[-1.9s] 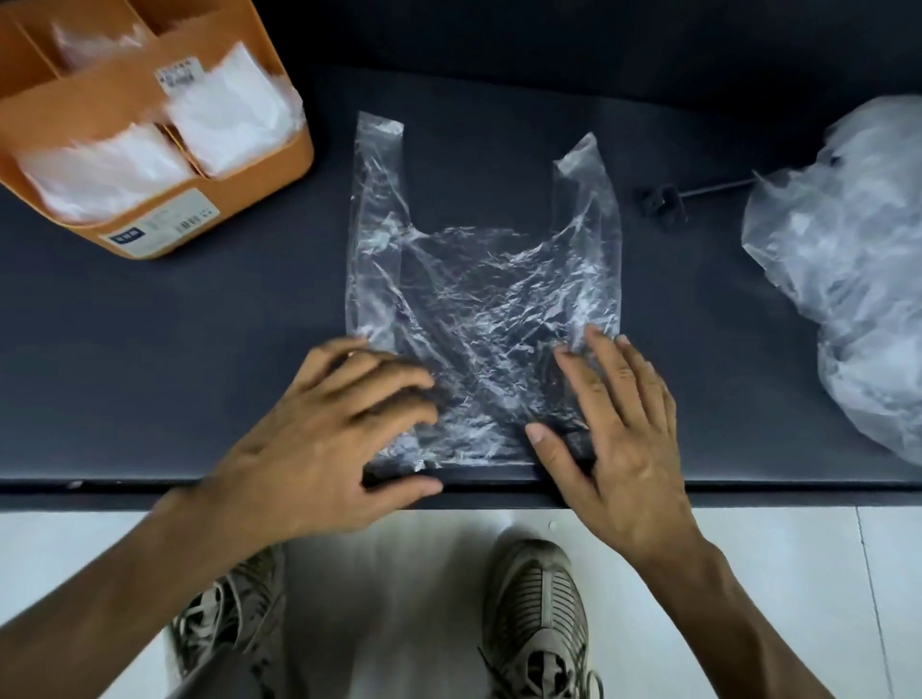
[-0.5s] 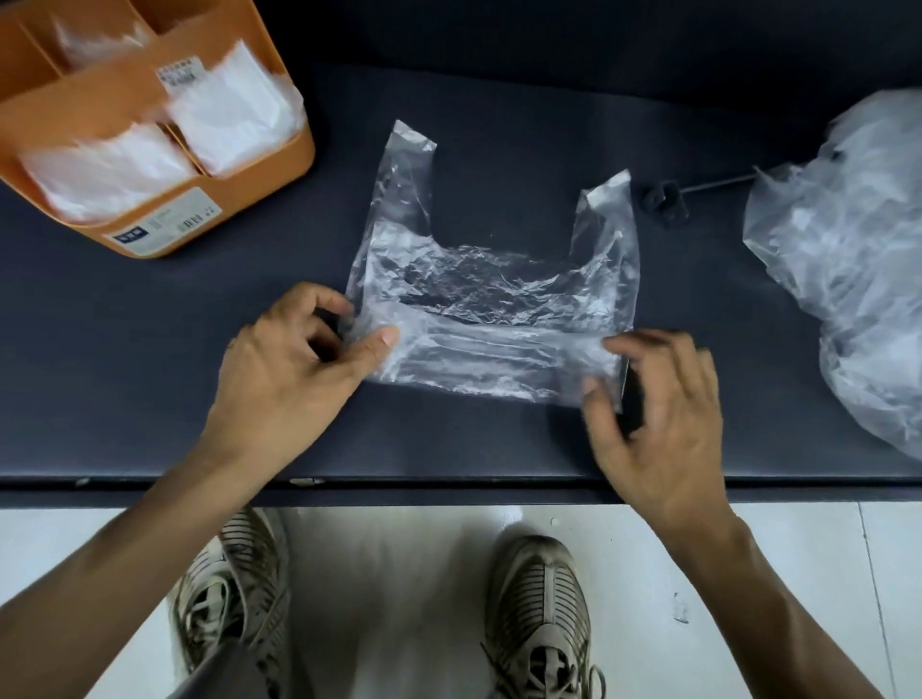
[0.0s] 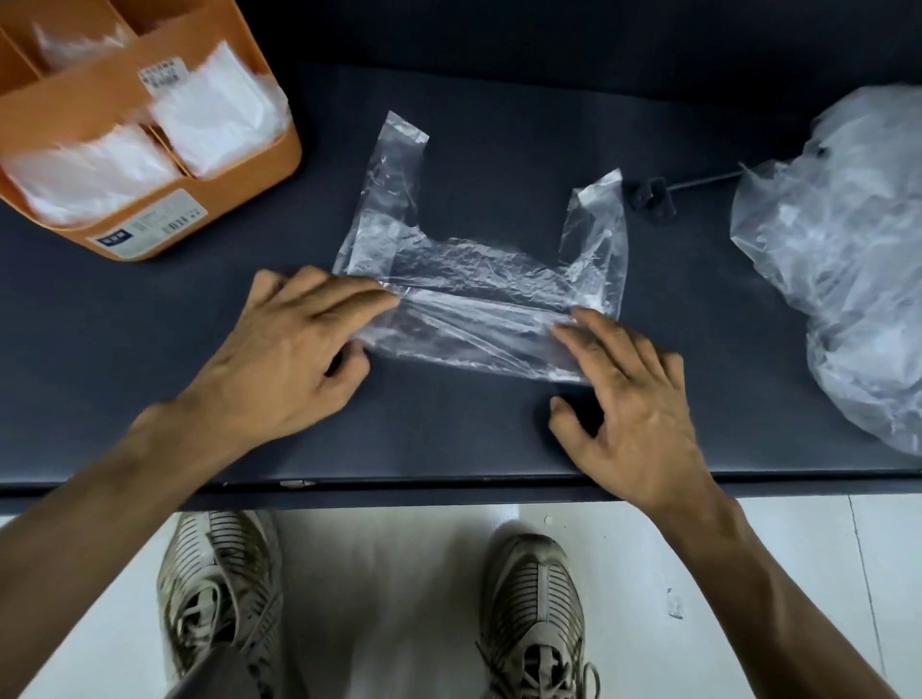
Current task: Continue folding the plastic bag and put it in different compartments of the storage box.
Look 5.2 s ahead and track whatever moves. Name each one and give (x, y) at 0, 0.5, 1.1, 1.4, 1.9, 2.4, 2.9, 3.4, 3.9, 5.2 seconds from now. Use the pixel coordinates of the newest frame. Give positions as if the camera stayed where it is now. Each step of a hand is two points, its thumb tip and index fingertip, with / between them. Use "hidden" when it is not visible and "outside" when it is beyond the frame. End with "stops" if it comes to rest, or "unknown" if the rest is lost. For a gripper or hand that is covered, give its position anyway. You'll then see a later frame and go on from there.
clear plastic bag: (483, 310) (499, 330) (501, 339) (506, 341) (520, 333) (518, 297) (515, 318) (474, 275) (481, 295) (466, 294)
left hand: (360, 339)/(385, 300) (378, 324)/(373, 296) (378, 356)/(403, 306) (378, 303)/(394, 301) (403, 315)/(368, 280) (387, 297)/(388, 257) (391, 403)/(400, 409) (446, 402)/(449, 398) (455, 364)/(454, 326) (426, 312)/(378, 266)
right hand: (559, 395)/(562, 332) (615, 345)/(619, 336) (601, 391)/(593, 343) (632, 346)/(622, 325) (629, 339)/(664, 327) (622, 337)/(638, 286) (661, 306)/(634, 213) (495, 419)/(483, 356) (500, 350)/(504, 330) (498, 366)/(484, 312)

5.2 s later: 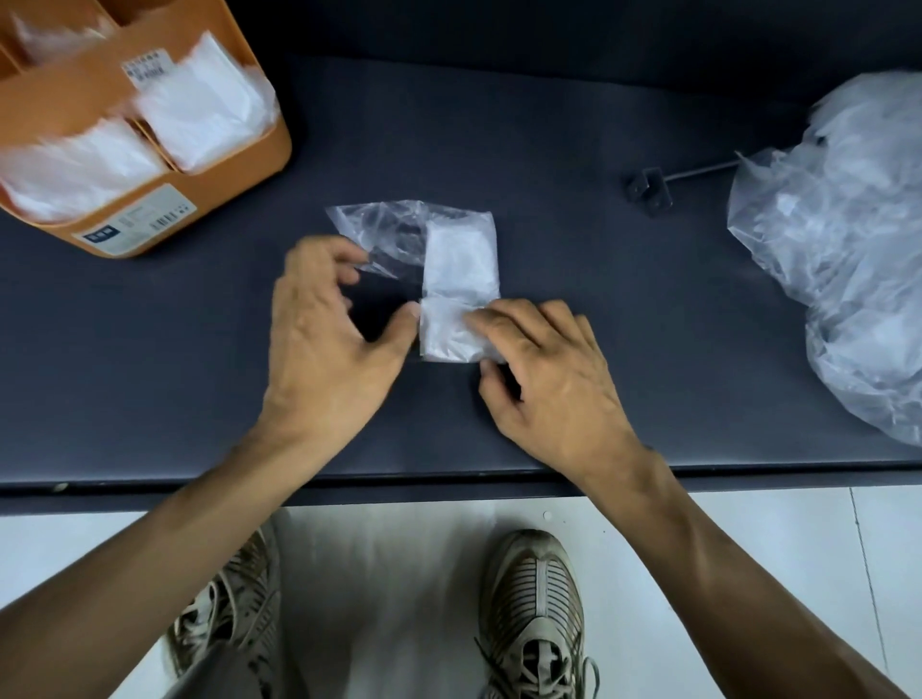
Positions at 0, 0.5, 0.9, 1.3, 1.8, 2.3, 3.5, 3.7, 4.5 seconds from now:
clear plastic bag: (460, 288) (450, 302) (456, 313) (446, 324) (456, 303) (442, 293) (427, 167) (421, 187) hidden
orange storage box with compartments: (108, 95) (108, 95) (108, 95) (108, 95) (108, 95) (140, 104) (340, 249) (337, 251) (119, 161)
left hand: (418, 306)/(368, 260) (442, 336)/(463, 234) (467, 348)/(458, 254) (454, 309)/(438, 263) (411, 251)/(407, 221) (228, 235)/(238, 209) (428, 236)/(422, 224) (426, 245)/(419, 234) (229, 149)/(169, 56)
right hand: (493, 361)/(478, 307) (481, 368)/(454, 290) (500, 317)/(488, 286) (478, 298)/(467, 309) (476, 284)/(472, 286) (472, 269)/(481, 230) (468, 204)/(442, 194) (438, 182)/(421, 184) (528, 297)/(511, 276)

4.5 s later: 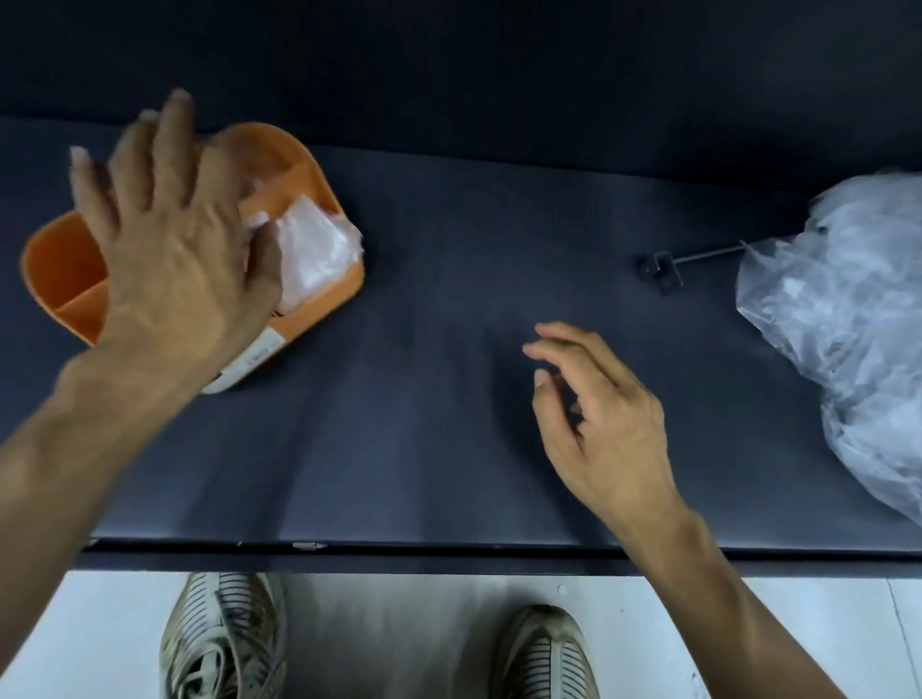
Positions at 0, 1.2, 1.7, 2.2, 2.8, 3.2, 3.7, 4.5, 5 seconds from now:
orange storage box with compartments: (194, 257) (197, 234) stops
clear plastic bag: hidden (613, 233) (585, 308) (590, 323) (583, 330) (577, 354) (555, 437) (550, 422) (549, 426)
clear plastic bag: hidden (665, 349) (845, 326) (851, 361) (840, 393) stops
left hand: (283, 240)/(242, 165) (500, 425)/(501, 341) (491, 403)/(470, 372) (463, 383)/(462, 333) (418, 362)/(435, 333) (426, 381)/(428, 374) (342, 354)/(357, 344) (367, 335)/(355, 309) (453, 428)/(435, 441)
right hand: (546, 373)/(530, 352) (565, 420)/(559, 397) (876, 319)/(870, 283) (740, 400)/(732, 383) (647, 429)/(649, 390) (668, 414)/(674, 406) (665, 363)/(659, 369) (720, 335)/(714, 330) (686, 414)/(638, 423)

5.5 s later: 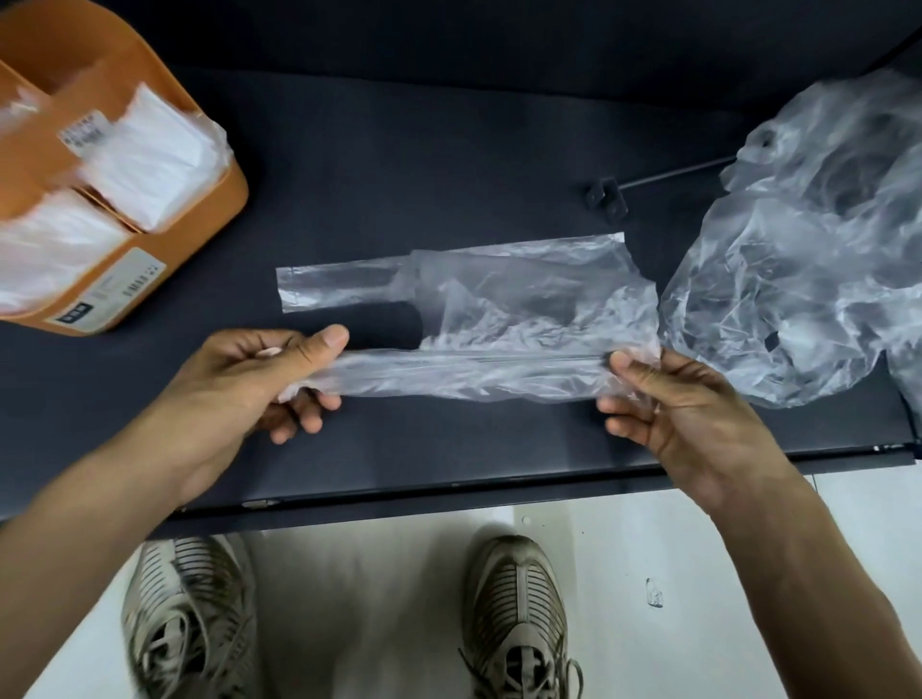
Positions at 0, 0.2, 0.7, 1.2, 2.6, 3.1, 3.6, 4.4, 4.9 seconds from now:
clear plastic bag: (511, 320) (520, 320) (510, 346) (495, 352) (465, 345) (453, 333) (441, 329) (437, 312) (439, 346)
left hand: (348, 336)/(338, 386) (328, 344)/(282, 387) (305, 409)/(294, 370) (393, 396)/(373, 368) (386, 467)/(390, 464) (355, 378)/(336, 375) (365, 353)/(316, 335) (326, 327)/(330, 305) (329, 366)/(319, 358)
right hand: (613, 361)/(611, 353) (629, 362)/(621, 351) (626, 396)/(629, 370) (642, 333)/(634, 321) (518, 480)/(529, 410) (559, 360)/(574, 397) (567, 340)/(586, 341) (542, 378)/(535, 364) (556, 359)/(557, 363)

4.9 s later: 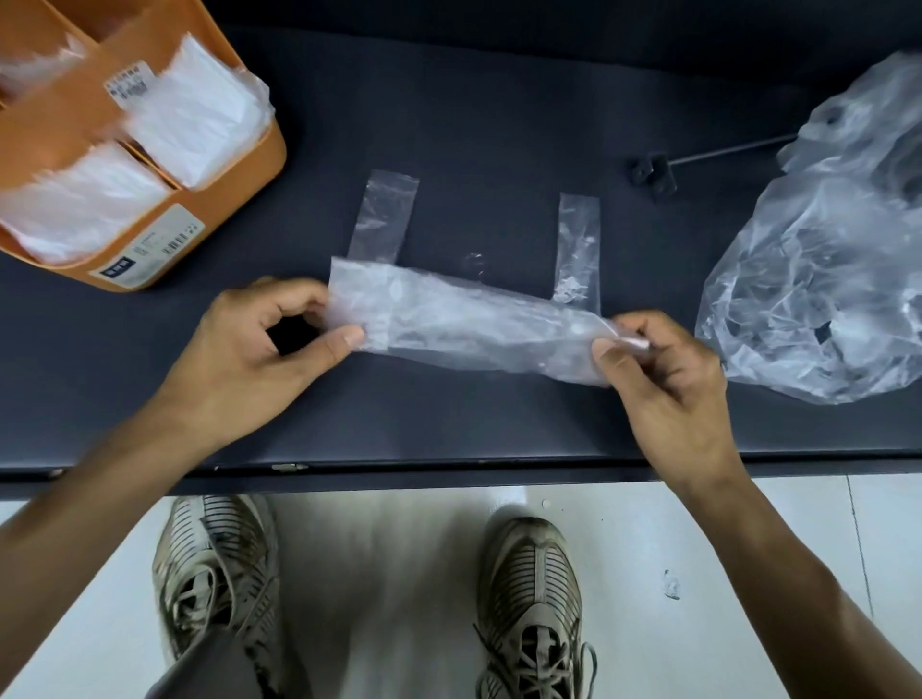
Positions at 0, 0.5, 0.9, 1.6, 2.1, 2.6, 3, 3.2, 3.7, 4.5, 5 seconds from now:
clear plastic bag: (475, 320) (461, 337) (460, 334) (465, 332) (461, 351) (517, 259) (470, 297) (464, 285) (471, 294) (467, 321) (464, 317)
left hand: (365, 334)/(355, 325) (359, 327)/(332, 297) (361, 379)/(378, 307) (335, 268)/(331, 246) (376, 316)/(358, 315) (395, 320)/(388, 330) (432, 385)/(421, 388) (459, 384)/(452, 369) (416, 351)/(421, 314) (447, 353)/(447, 299) (449, 335)/(454, 304)
right hand: (595, 340)/(596, 343) (571, 328)/(580, 310) (546, 375)/(550, 319) (588, 316)/(597, 287) (567, 347)/(581, 351) (612, 242)/(658, 141) (583, 347)/(557, 284) (470, 434)/(481, 360) (504, 352)/(517, 320) (502, 338)/(501, 309) (504, 374)/(484, 326)

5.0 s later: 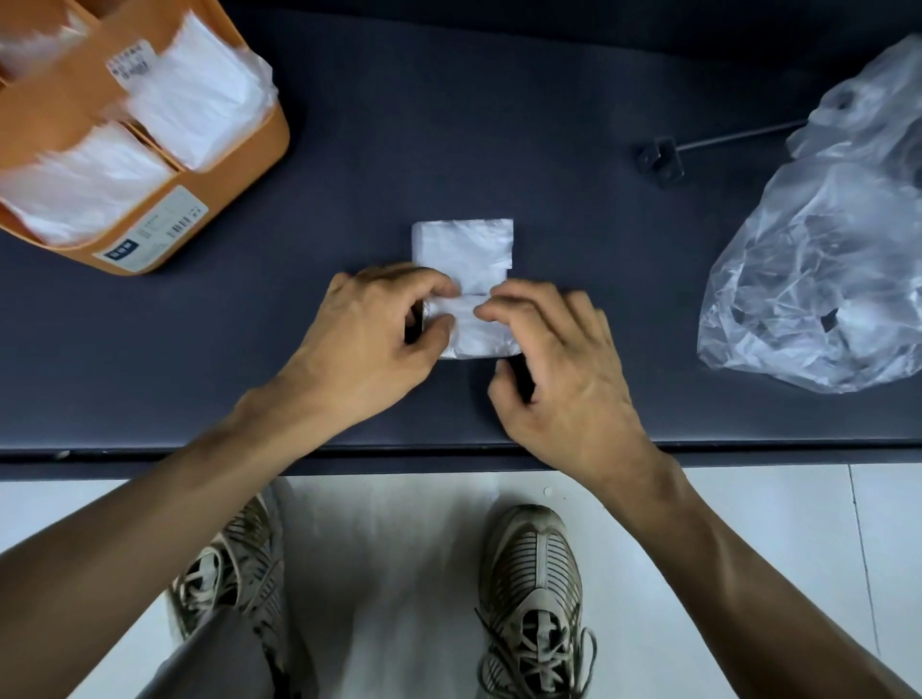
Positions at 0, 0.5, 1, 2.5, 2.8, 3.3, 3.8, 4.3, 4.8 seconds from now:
orange storage box with compartments: (95, 94) (95, 94) (95, 94) (372, 235) (372, 239) (369, 240) (371, 241) (110, 88) (21, 43)
clear plastic bag: (468, 303) (467, 313) (469, 308) (616, 163) (528, 128) (450, 169) (328, 88) outside outside
left hand: (453, 321)/(458, 290) (478, 359)/(475, 271) (465, 283)/(449, 282) (470, 232)/(447, 164) (453, 214)/(453, 187) (441, 229)/(433, 226) (439, 223)/(434, 194) (323, 129)/(303, 67) (284, 245)/(304, 226)
right hand: (507, 360)/(488, 311) (508, 324)/(496, 286) (507, 295)/(508, 264) (665, 149)/(673, 163) (559, 141)/(551, 121) (458, 178)/(444, 202) (476, 215)/(430, 189) (543, 266)/(504, 227) (552, 299)/(523, 267)

